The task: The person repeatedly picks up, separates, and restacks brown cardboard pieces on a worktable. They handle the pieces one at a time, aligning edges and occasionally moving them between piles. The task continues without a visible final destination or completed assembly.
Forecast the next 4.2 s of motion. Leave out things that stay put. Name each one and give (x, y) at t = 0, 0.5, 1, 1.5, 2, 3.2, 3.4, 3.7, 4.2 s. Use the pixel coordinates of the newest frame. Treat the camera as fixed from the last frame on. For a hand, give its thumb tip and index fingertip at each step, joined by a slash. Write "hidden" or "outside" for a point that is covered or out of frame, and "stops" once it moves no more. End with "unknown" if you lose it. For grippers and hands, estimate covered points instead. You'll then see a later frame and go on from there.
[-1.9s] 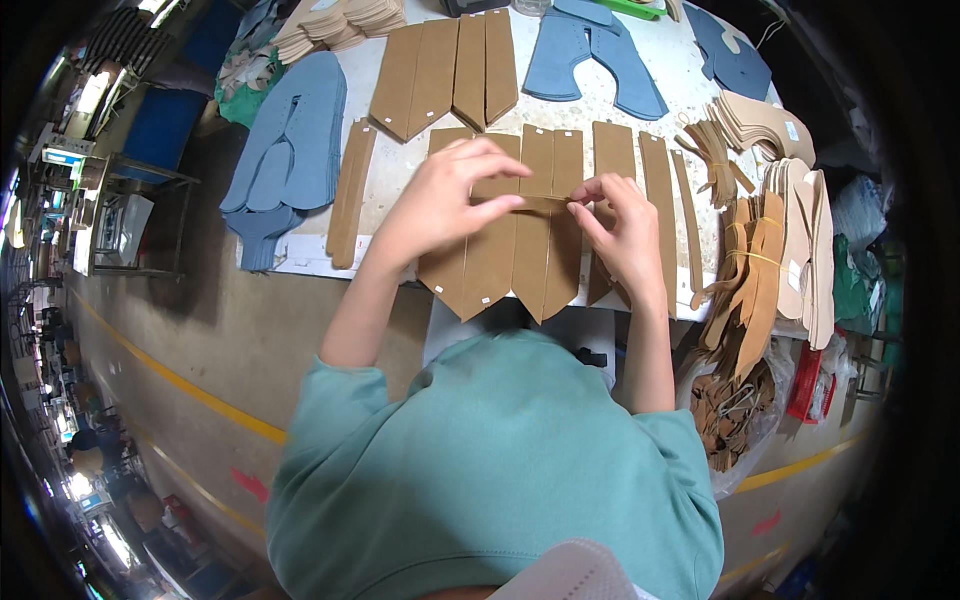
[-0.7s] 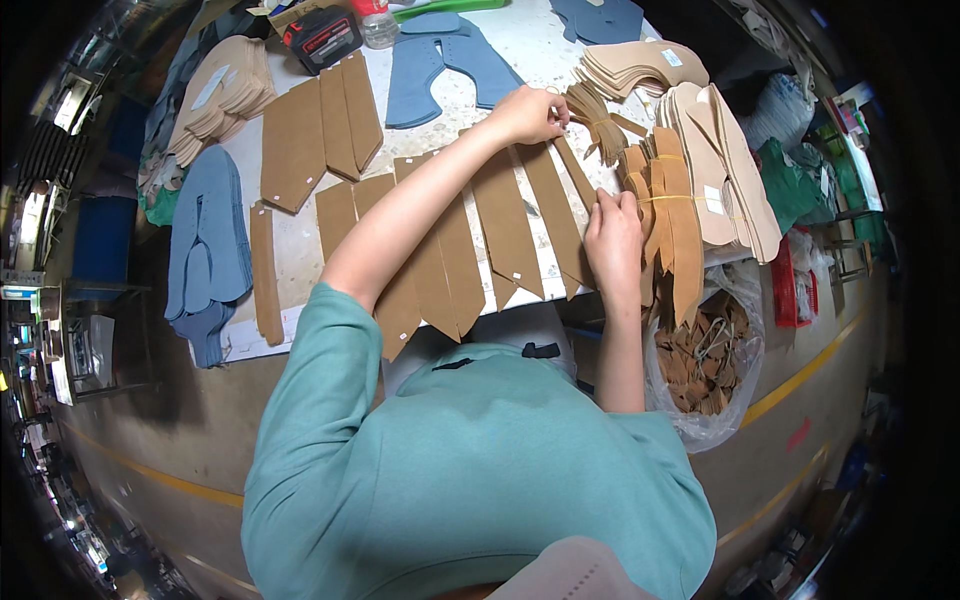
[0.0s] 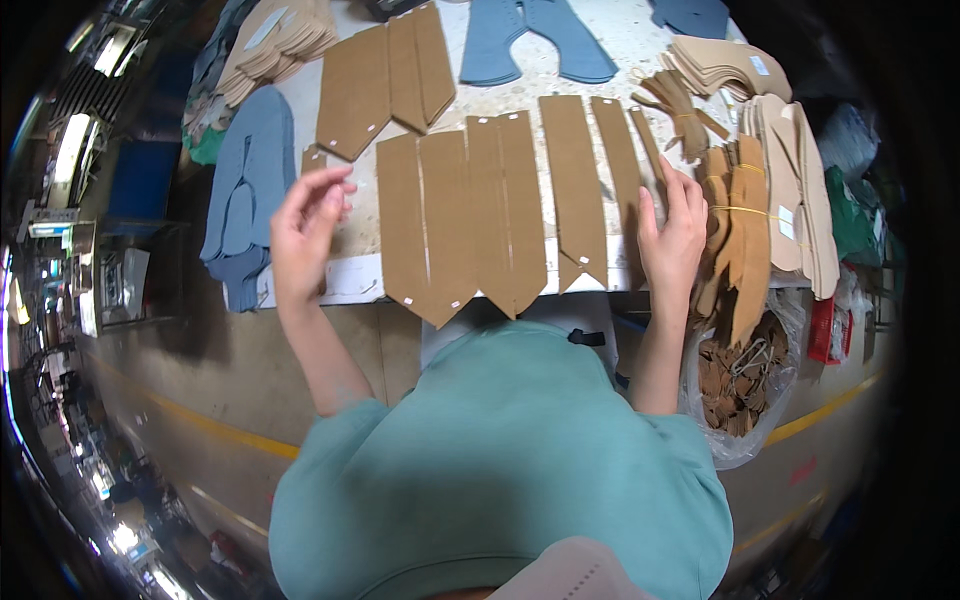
wide pointed brown piece: (402, 222) (402, 222) (398, 221) (445, 219) (443, 220) (441, 206) stops
narrow pointed brown piece: (523, 207) (523, 207) (511, 205) (481, 216) (480, 216) (482, 176) stops
wide pointed brown piece: (574, 187) (574, 187) (574, 187) (574, 187) (574, 187) (563, 164) (566, 146) (562, 184) (543, 208)
wide pointed brown piece: (567, 277) (567, 277) (567, 277) (567, 277) (567, 277) (567, 277) (567, 277) (567, 277) (567, 136)
left hand: (340, 188)/(346, 170) (384, 238)/(371, 208) (404, 219)/(393, 167) (444, 232)/(438, 178) (430, 230)/(429, 184) (412, 213)/(416, 198) (411, 213)/(417, 199) (452, 231)/(454, 188) (521, 245)/(528, 203)
right hand: (648, 194)/(662, 158) (523, 191)/(545, 130) (520, 201)/(519, 134) (505, 216)/(496, 171) (503, 209)/(497, 166) (588, 177)/(586, 155) (583, 177)/(577, 157) (575, 178)/(585, 144) (589, 179)/(588, 149)

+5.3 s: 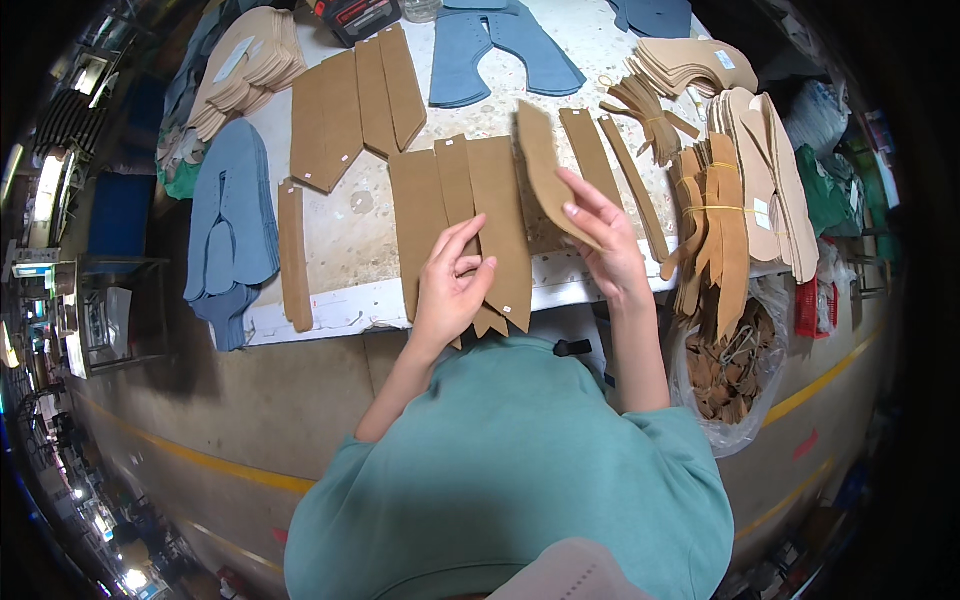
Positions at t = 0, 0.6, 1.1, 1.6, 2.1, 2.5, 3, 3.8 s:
thin brown strip: (638, 187) (638, 187) (638, 187) (631, 175) (626, 172) (598, 195) (604, 203) (602, 203)
wide pointed brown piece: (499, 228) (504, 231) (500, 232) (542, 228) (542, 226) (541, 228) (541, 227) (522, 238)
wide pointed brown piece: (546, 177) (500, 226) (499, 228) (542, 229) (543, 226) (543, 228) (540, 229) (523, 240)
narrow notched brown piece: (593, 162) (594, 176) (585, 206) (554, 320) hidden hidden hidden (538, 174)
left hand: (489, 262)/(480, 215) (489, 261)/(485, 214) (489, 261)/(481, 213) (533, 272)/(526, 211) (544, 272)/(520, 203) (545, 273)/(515, 210) (539, 256)/(516, 222) (506, 226)/(509, 191)
right hand: (565, 207)/(558, 173) (607, 209)/(623, 173) (586, 222)/(595, 179) (635, 191)/(641, 171) (631, 192)/(638, 171) (606, 207)/(609, 193) (632, 190)/(636, 160) (609, 204)/(606, 164)

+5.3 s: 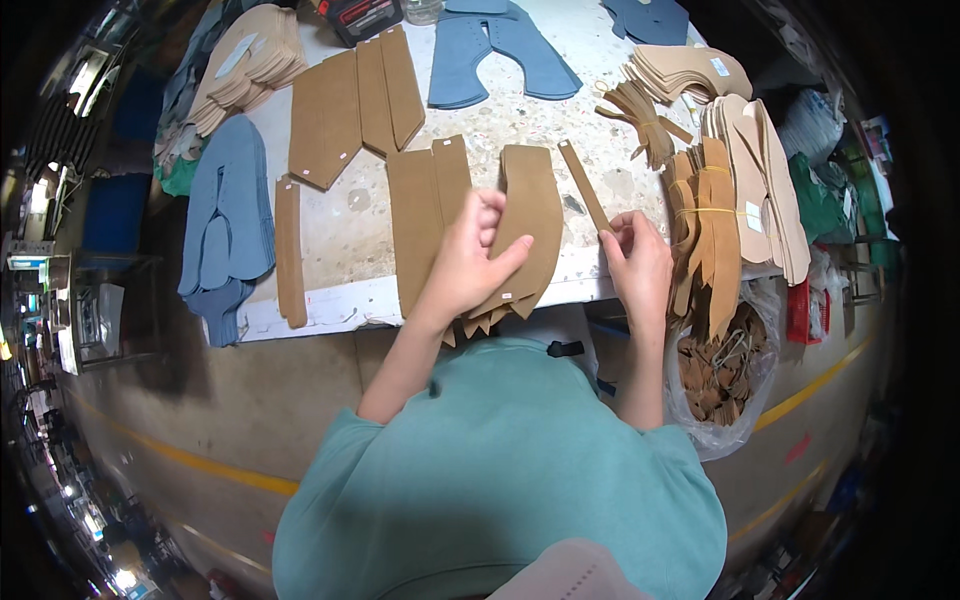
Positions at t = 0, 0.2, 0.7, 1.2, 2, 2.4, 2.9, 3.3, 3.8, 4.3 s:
thin brown strip: (595, 210) (595, 210) (597, 204) (591, 212) (476, 229) (606, 193) (623, 181) (616, 197) stops
wide pointed brown piece: (415, 237) (415, 237) (415, 237) (415, 237) (415, 237) (415, 237) (415, 237) (415, 237) (420, 245) (487, 223)
wide pointed brown piece: hidden hidden (423, 340) (423, 340) (423, 340) (423, 340) (423, 340) (423, 340) (427, 339) (486, 319)
narrow pointed brown piece: (454, 195) (454, 195) (454, 195) (454, 195) (454, 195) (454, 195) (454, 195) (454, 195) (480, 226) (595, 211)
narrow pointed brown piece: hidden hidden (491, 328) (491, 328) (491, 328) (491, 328) (491, 328) (491, 328) (529, 307) hidden
wide pointed brown piece: (530, 225) (499, 240) (202, 192) (229, 206) stops
wide pointed brown piece: (530, 225) (497, 240) (197, 197) (227, 208) stops
left hand: (530, 238)/(517, 207) (484, 247)/(494, 200) (194, 214)/(187, 164) (220, 225)/(197, 214) (456, 260)/(455, 235) (369, 252)/(373, 238) (365, 256)/(369, 244) (397, 269)/(369, 227) (413, 269)/(393, 232) (484, 244)/(469, 207)
right hand: (605, 234)/(617, 224) (604, 235)/(617, 232) (615, 217)/(617, 198) (610, 221)/(608, 195) (504, 271)/(492, 236) (619, 225)/(607, 195) (627, 199)/(629, 175) (500, 237)/(496, 187) (506, 232)/(493, 198) (611, 216)/(605, 184)

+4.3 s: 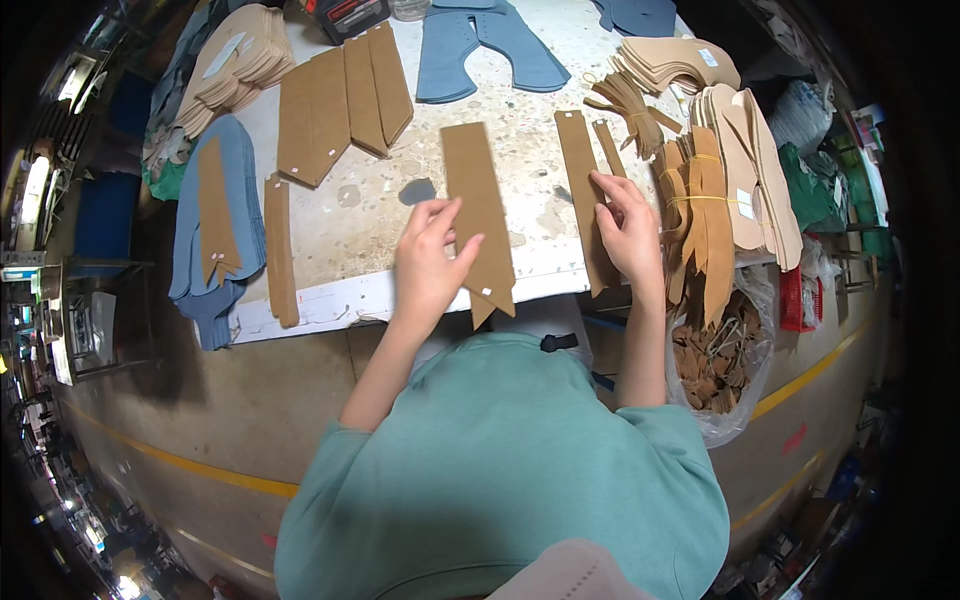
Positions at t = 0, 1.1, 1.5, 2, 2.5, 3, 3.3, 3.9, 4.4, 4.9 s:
wide pointed brown piece: (478, 214) (546, 196) (541, 195) (532, 186) stops
wide pointed brown piece: (480, 312) hidden hidden (555, 285) (555, 285) hidden hidden hidden hidden hidden
narrow pointed brown piece: (586, 199) (589, 176) (581, 202) stops
narrow pointed brown piece: (390, 82) (390, 82) (390, 82) (386, 75) (428, 136) (464, 201) (462, 202) (458, 206) (457, 230) (442, 237)
narrow pointed brown piece: (363, 93) (363, 93) (363, 93) (363, 93) (363, 93) (357, 88) (359, 94) (407, 190) (428, 242) (428, 242)
left hand: (476, 237)/(459, 200) (556, 291)/(564, 278) (559, 301)/(561, 283) (413, 125)/(402, 115) (462, 190)/(458, 182) (393, 146)/(380, 134) (380, 144)/(371, 134) (437, 269)/(433, 263) (421, 279)/(407, 253) (432, 271)/(418, 240)
right hand: (602, 207)/(595, 174) (588, 215)/(592, 185) (590, 216)/(593, 187) (615, 202)/(627, 174) (522, 188)/(513, 162) (490, 217)/(484, 187) (489, 217)/(484, 193) (496, 219)/(486, 196) (500, 256)/(488, 229) (488, 264)/(475, 234)

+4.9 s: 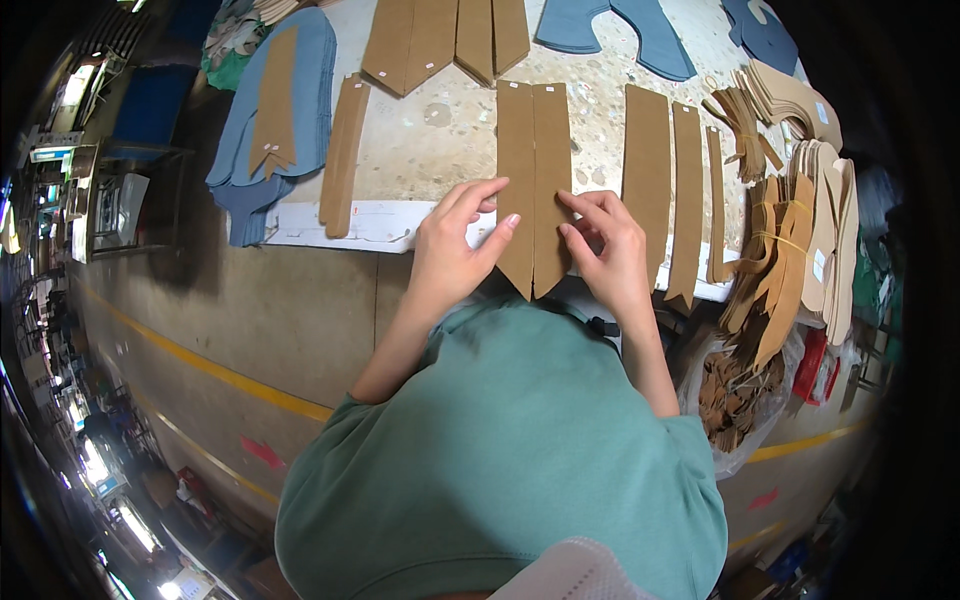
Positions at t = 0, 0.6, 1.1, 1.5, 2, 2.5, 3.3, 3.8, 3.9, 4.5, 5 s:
wide pointed brown piece: (432, 36) (432, 19) (433, 18) (514, 143) (568, 163) (602, 185) (588, 184) (588, 184) (588, 184) (588, 205) (461, 164)
wide pointed brown piece: (390, 37) (390, 37) (390, 37) (390, 37) (392, 28) (391, 28) (386, 59) (534, 102) (505, 119) (430, 174) (427, 180)
left hand: (510, 219)/(503, 181) (428, 72)/(418, 63) (421, 60)/(419, 57) (538, 223)/(536, 213) (395, 43)/(368, 37) (385, 24)/(378, 12) (337, 32)/outside (475, 80)/(486, 15) (460, 96)/(470, 27) (410, 224)/(407, 172) (388, 215)/(382, 178)
right hand: (567, 229)/(562, 194) (572, 187)/(569, 166) (574, 190)/(571, 168) (566, 162)/(548, 133) (597, 191)/(585, 146) (619, 219)/(620, 177) (624, 209)/(623, 174) (620, 201)/(622, 162) (617, 199)/(631, 154) (601, 171)/(610, 106) (501, 196)/(493, 147)

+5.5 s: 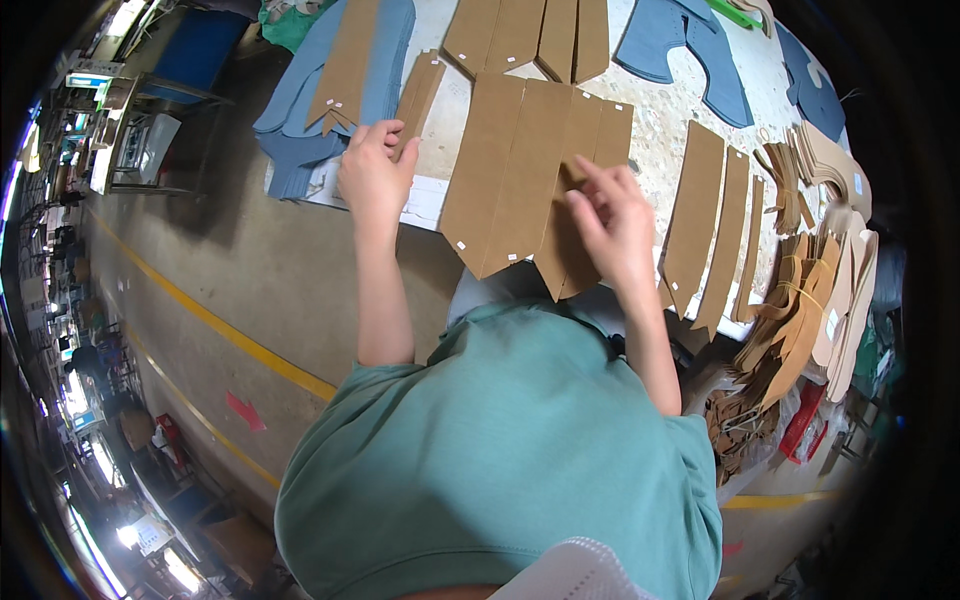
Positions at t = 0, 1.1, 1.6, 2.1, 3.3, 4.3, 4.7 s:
thin brown strip: hidden (638, 225) (607, 195) (604, 193) (584, 195) (775, 171) (852, 250)
thin brown strip: (417, 97) (406, 125) (408, 128) (556, 147) (583, 182) (801, 213) (870, 286)
left hand: (414, 143)/(397, 129) (389, 137)/(374, 137) (389, 138)/(379, 135) (506, 170)/(519, 136) (583, 114)/(577, 104) (814, 120)/(812, 168) (822, 269)/(804, 296)
right hand: (577, 198)/(579, 163) (618, 200)/(623, 161) (611, 218)/(622, 174) (603, 220)/(603, 193) (598, 141)/(602, 125) (811, 181)/(819, 161) unknown

